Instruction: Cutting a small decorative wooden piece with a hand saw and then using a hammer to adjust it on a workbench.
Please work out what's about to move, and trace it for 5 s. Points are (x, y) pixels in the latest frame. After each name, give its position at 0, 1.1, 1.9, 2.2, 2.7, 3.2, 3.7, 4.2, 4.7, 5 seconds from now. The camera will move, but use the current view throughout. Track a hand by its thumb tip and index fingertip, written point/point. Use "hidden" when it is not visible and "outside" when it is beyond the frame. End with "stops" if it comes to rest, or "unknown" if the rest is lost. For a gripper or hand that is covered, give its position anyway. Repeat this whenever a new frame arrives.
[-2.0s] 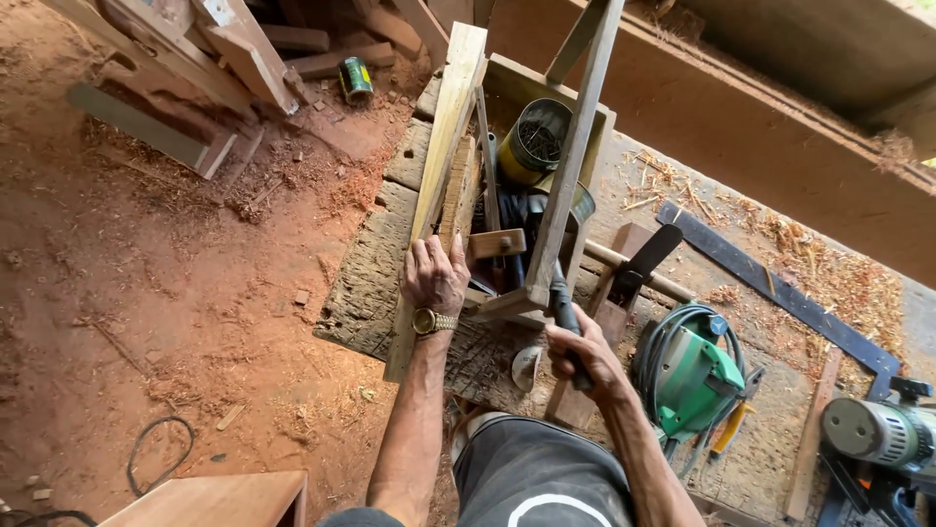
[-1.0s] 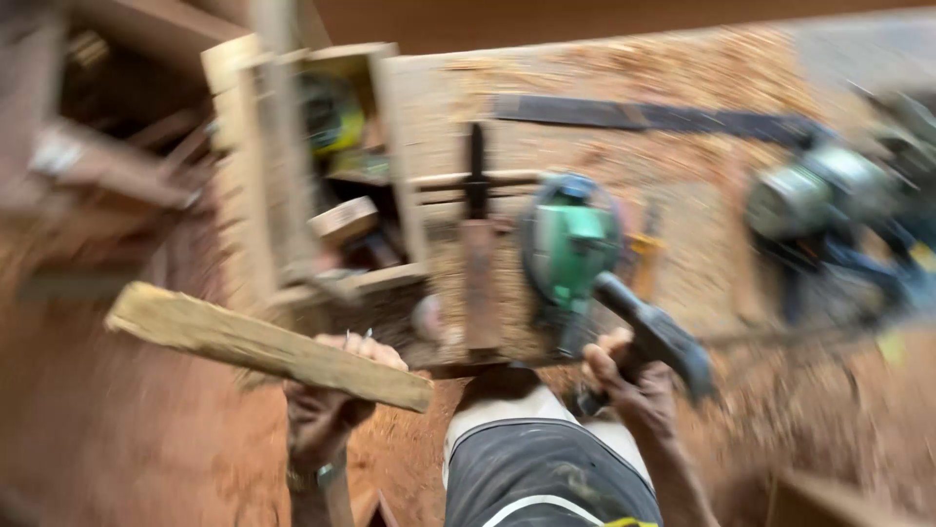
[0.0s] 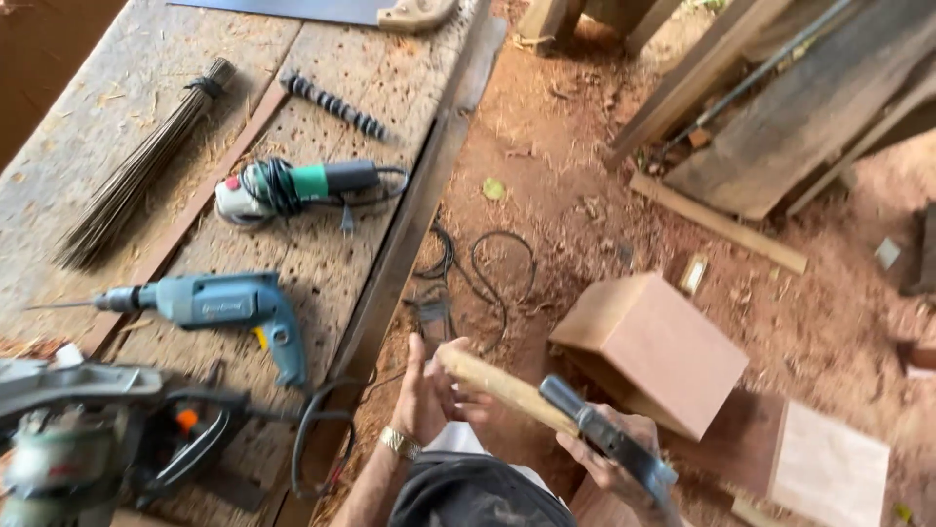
black claw hammer: (607, 444) outside outside outside outside outside outside outside outside outside
V-notched wooden block: (505, 388) outside outside stops
left hand: (417, 342)/(478, 342) outside outside outside outside outside/(523, 1) outside/(522, 0) outside/(521, 3) outside/(518, 2) outside/(520, 7)
right hand: (569, 451)/(576, 428) outside outside outside outside outside outside outside outside outside

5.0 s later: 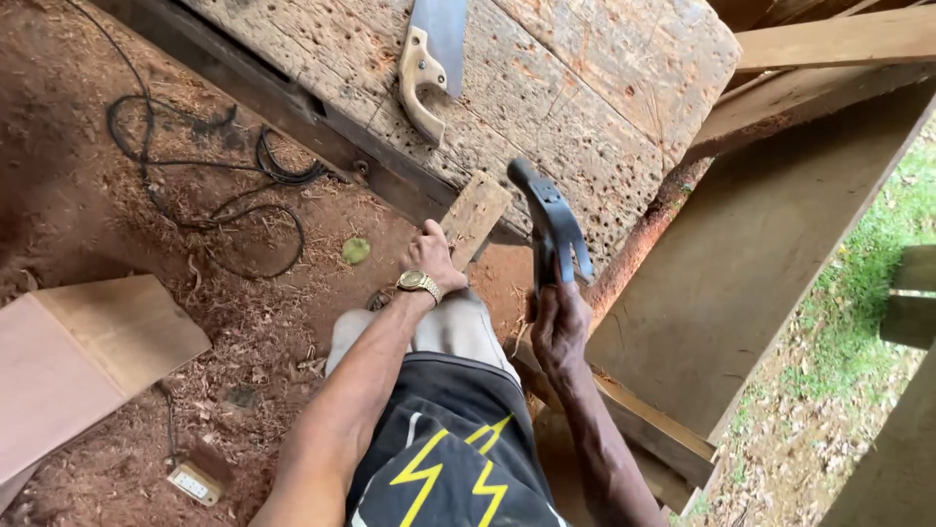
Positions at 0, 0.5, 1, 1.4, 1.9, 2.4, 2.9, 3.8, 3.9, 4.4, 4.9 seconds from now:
black claw hammer: (551, 256) (571, 282) (626, 248) (603, 249) (595, 229) (590, 227) (590, 226) (589, 223) (593, 217) (594, 202) (567, 129)
V-notched wooden block: (472, 220) (470, 217) (531, 83) (531, 78) (543, 74) (547, 74) (555, 67) (564, 53) (565, 53) (562, 55) (539, 57)
left hand: (459, 277)/(430, 236) (461, 275)/(425, 240) (539, 147)/(548, 106) (504, 74)/(479, 37) (556, 95)/(568, 23) (562, 93)/(565, 26) (571, 87)/(566, 10) (508, 64)/(535, 20) (510, 59)/(539, 18) (507, 57)/(538, 21) (493, 69)/(527, 21)
right hand: (542, 282)/(549, 247) (559, 290)/(575, 261) (613, 244)/(622, 242) (590, 243)/(599, 249) (581, 218)/(592, 229) (579, 214)/(586, 229) (577, 216)/(586, 231) (575, 216)/(586, 230) (575, 214)/(587, 226) (577, 209)/(572, 235) (572, 134)/(558, 163)

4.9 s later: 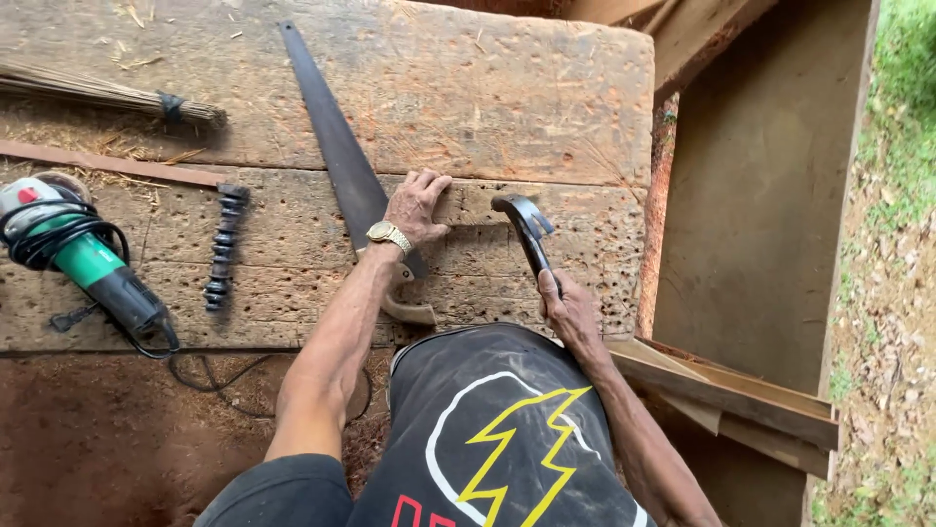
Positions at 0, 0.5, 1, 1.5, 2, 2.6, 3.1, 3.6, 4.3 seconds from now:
black claw hammer: (538, 263) (499, 236) (504, 249) (519, 252) (522, 233) (508, 255) (511, 264) (498, 235) (522, 264)
left hand: (444, 226)/(449, 175) (442, 226)/(445, 178) (443, 227)/(448, 179) (437, 223)/(444, 182) (428, 225)/(427, 177) stops
right hand: (545, 272)/(546, 292) (512, 251)/(518, 271) (514, 258)/(514, 285) (520, 275)/(514, 274) (523, 259)/(519, 260) (514, 255)/(517, 280) (516, 260)/(517, 286) (501, 253)/(510, 265) (508, 276)/(510, 277)

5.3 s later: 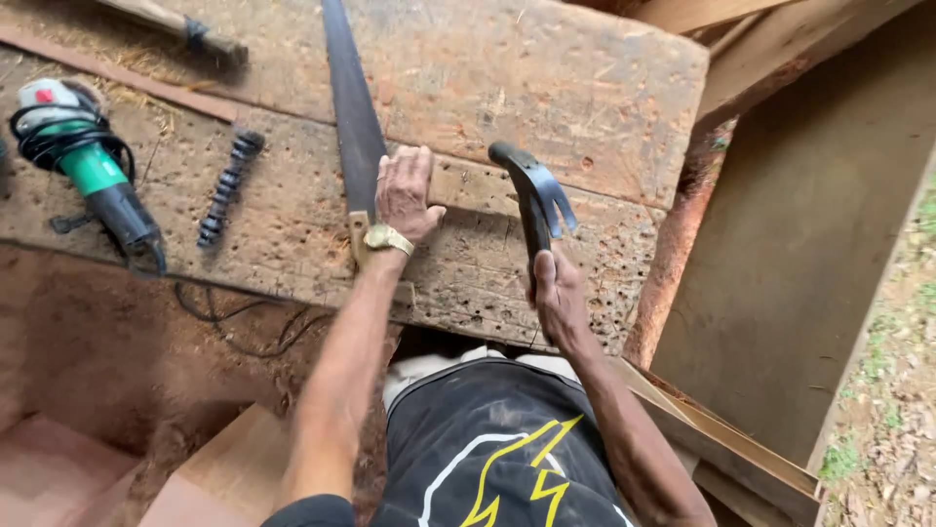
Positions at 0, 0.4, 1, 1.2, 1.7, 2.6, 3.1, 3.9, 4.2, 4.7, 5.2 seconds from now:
black claw hammer: (538, 227) (499, 226) (281, 230) stops
hand saw with wooden handle: (360, 139) (360, 139) (374, 153) (383, 156) (429, 172) (561, 264) (552, 267) (541, 248) (539, 249) (575, 284) (554, 258)
dark ridged spindle piece: (228, 189) (228, 189) (220, 176) (200, 183) (329, 224) (507, 220) (516, 224) (515, 226) (515, 223) (515, 227) (496, 224)
left hand: (432, 210)/(424, 155) (345, 302)/(305, 292) (207, 205)/(202, 191) (212, 225)/(197, 212) (333, 255)/(318, 228) (516, 239)/(514, 220) (531, 239)/(525, 225) (532, 202)/(526, 190) (530, 199)/(522, 169) (537, 225)/(542, 198) (511, 231)/(526, 224)
right hand: (538, 254)/(529, 275) (506, 239)/(513, 256) (290, 264)/(306, 244) (346, 262)/(374, 245) (431, 302)/(459, 283) (507, 370)/(536, 356) (508, 374)/(545, 357) (520, 358)/(546, 334) (531, 359)/(549, 332) (557, 398)/(569, 365) (540, 380)/(555, 351)

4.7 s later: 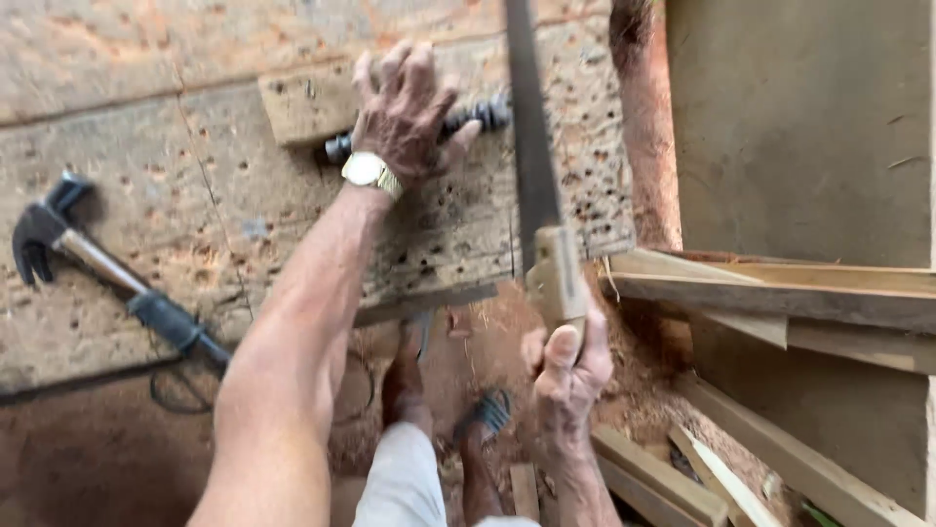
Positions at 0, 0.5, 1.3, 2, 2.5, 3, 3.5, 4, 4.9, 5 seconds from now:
black claw hammer: (120, 278) (120, 278) (120, 278) (120, 278) (120, 278) (120, 278) (120, 278) (120, 278) (543, 142) (528, 137)
hand saw with wooden handle: (535, 168) (493, 148) (479, 145) (480, 174) (469, 170) (546, 113) (174, 71) (185, 76) (203, 83) (203, 83)
dark ridged spindle piece: (420, 129) (385, 131) (378, 135) (386, 130) (379, 138) (399, 168) (60, 281) (15, 262) (60, 282) (60, 282)
left hand: (448, 112)/(434, 69) (412, 134)/(424, 111) (403, 86)/(372, 38) (405, 92)/(377, 32) (395, 106)/(376, 39) (432, 176)/(425, 136) (96, 279)/(78, 280) (88, 290)/(58, 287) (413, 128)/(321, 37) (414, 120)/(330, 48)
right hand: (562, 326)/(565, 274) (529, 313)/(539, 265) (520, 308)/(531, 258) (540, 346)/(541, 307) (521, 336)/(528, 294) (559, 382)/(579, 307) (218, 262)/(170, 222) unknown

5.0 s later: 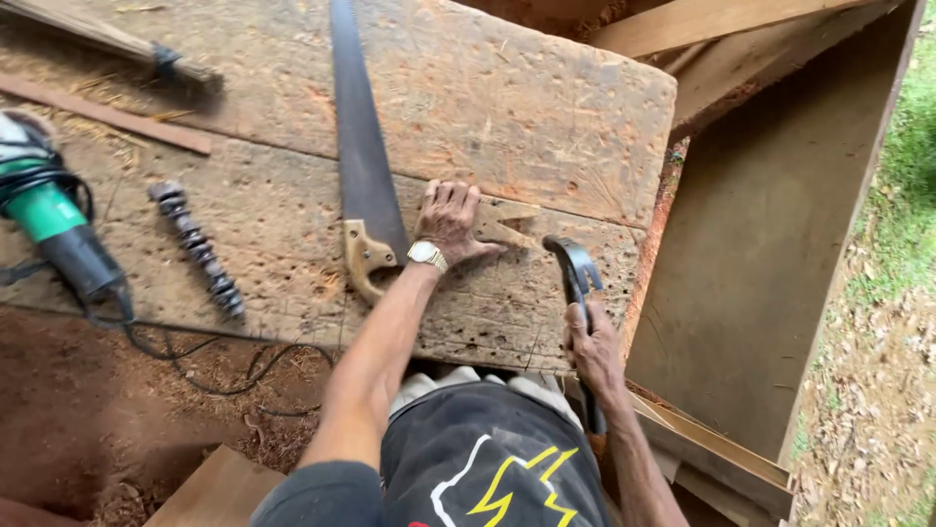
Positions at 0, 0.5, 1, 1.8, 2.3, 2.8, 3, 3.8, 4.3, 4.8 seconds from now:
black claw hammer: (581, 310) (537, 281) (583, 261) (490, 345) (489, 215) (481, 165) (492, 140) (488, 117) (490, 92) (505, 40)
left hand: (505, 250)/(475, 188) (497, 267)/(473, 193) (446, 223)/(424, 196) (457, 284)/(453, 246) (425, 236)/(425, 261) (425, 225)/(431, 240) (439, 212)/(444, 234) (428, 150)/(445, 163) (456, 165)/(430, 140) (426, 137)/(421, 122)
right hand: (572, 304)/(569, 317) (547, 274)/(528, 292) (600, 233)/(571, 259) (484, 338)/(468, 320) (485, 155)/(527, 169) (503, 96)/(519, 103) (523, 75)/(519, 102) (538, 74)/(532, 104) (529, 65)/(528, 87) (543, 19)/(547, 38)

